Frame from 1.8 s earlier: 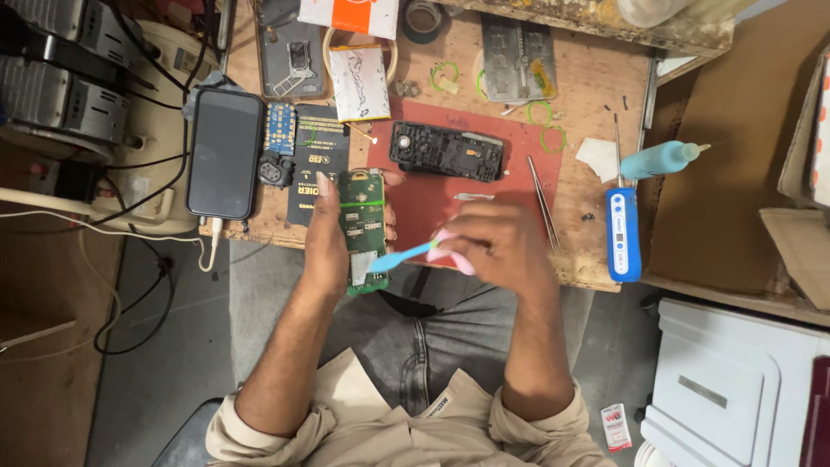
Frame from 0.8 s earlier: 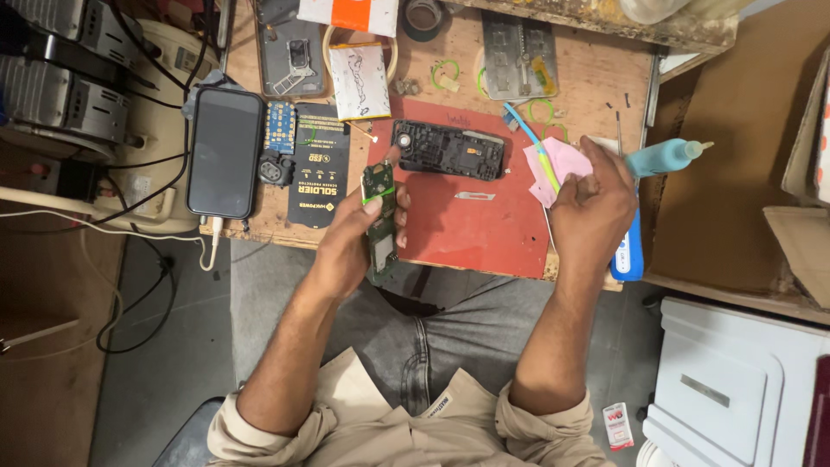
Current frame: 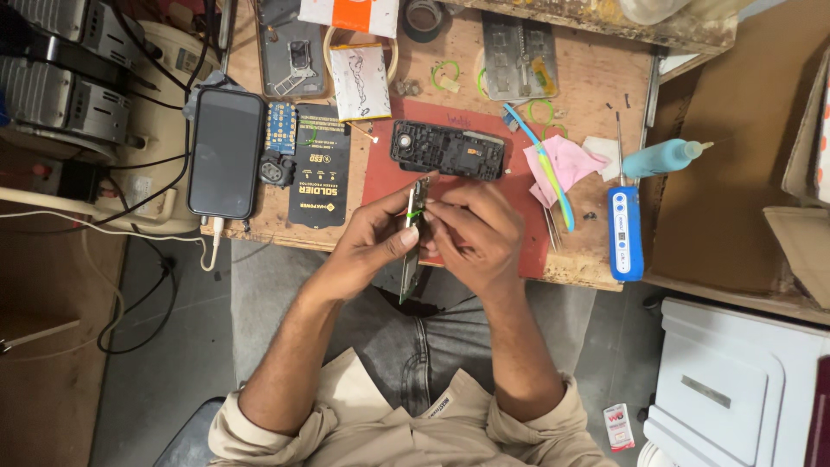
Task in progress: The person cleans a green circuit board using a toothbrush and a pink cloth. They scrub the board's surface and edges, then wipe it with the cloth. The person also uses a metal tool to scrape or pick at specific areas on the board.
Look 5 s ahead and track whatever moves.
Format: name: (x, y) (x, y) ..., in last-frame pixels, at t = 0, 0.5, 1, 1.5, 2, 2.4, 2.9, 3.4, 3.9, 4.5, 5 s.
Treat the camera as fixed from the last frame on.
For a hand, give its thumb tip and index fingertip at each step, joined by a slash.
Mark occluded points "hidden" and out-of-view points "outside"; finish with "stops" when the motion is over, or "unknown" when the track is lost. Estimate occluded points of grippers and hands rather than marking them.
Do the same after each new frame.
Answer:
green circuit board: (411, 241) (405, 243) (422, 250) (405, 241) (412, 247) (401, 217) (412, 231) (409, 223) (412, 248) (407, 253) (402, 255)
green rubber band: (414, 214) (423, 213) (449, 204) (421, 209) (466, 192) hidden hidden hidden (513, 168) stops
left hand: (417, 233)/(436, 182) (410, 223)/(433, 186) (439, 258)/(451, 210) (392, 235)/(431, 185) (420, 257)/(437, 196) (401, 230)/(411, 174) (396, 223)/(428, 184) (394, 239)/(409, 181) (395, 232)/(434, 203) (396, 226)/(436, 215) (395, 228)/(430, 226)
right hand: (431, 215)/(434, 201) (442, 213)/(451, 208) (458, 197)/(458, 199) (449, 207)/(452, 203) (483, 187)/(489, 184) (511, 171)/(524, 162) (481, 156)/(487, 145) (452, 212)/(456, 197) (432, 225)/(433, 214) (426, 224)/(423, 213) (424, 231)/(416, 218)

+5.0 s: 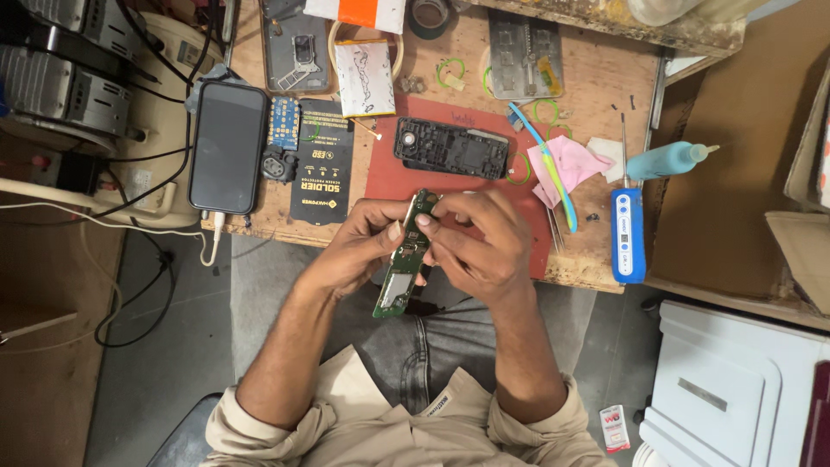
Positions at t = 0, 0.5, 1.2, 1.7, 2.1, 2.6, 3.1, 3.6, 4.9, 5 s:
green circuit board: (406, 253) (406, 250) (419, 224) (421, 219) (427, 215) (424, 227) (423, 226) (424, 228) (434, 219) (433, 216)
left hand: (399, 226)/(434, 225) (395, 218)/(432, 221) (413, 207)/(437, 207) (416, 207)/(432, 217) (421, 209)/(426, 221) (416, 208)/(439, 207) (419, 209)/(441, 206) (418, 211)/(441, 205) stops
right hand: (428, 229)/(421, 215) (432, 226)/(436, 200) (431, 212)/(433, 191) (439, 213)/(433, 192) (434, 214)/(436, 196) (439, 215)/(434, 194) (436, 214)/(436, 194) (435, 217)/(437, 192) stops

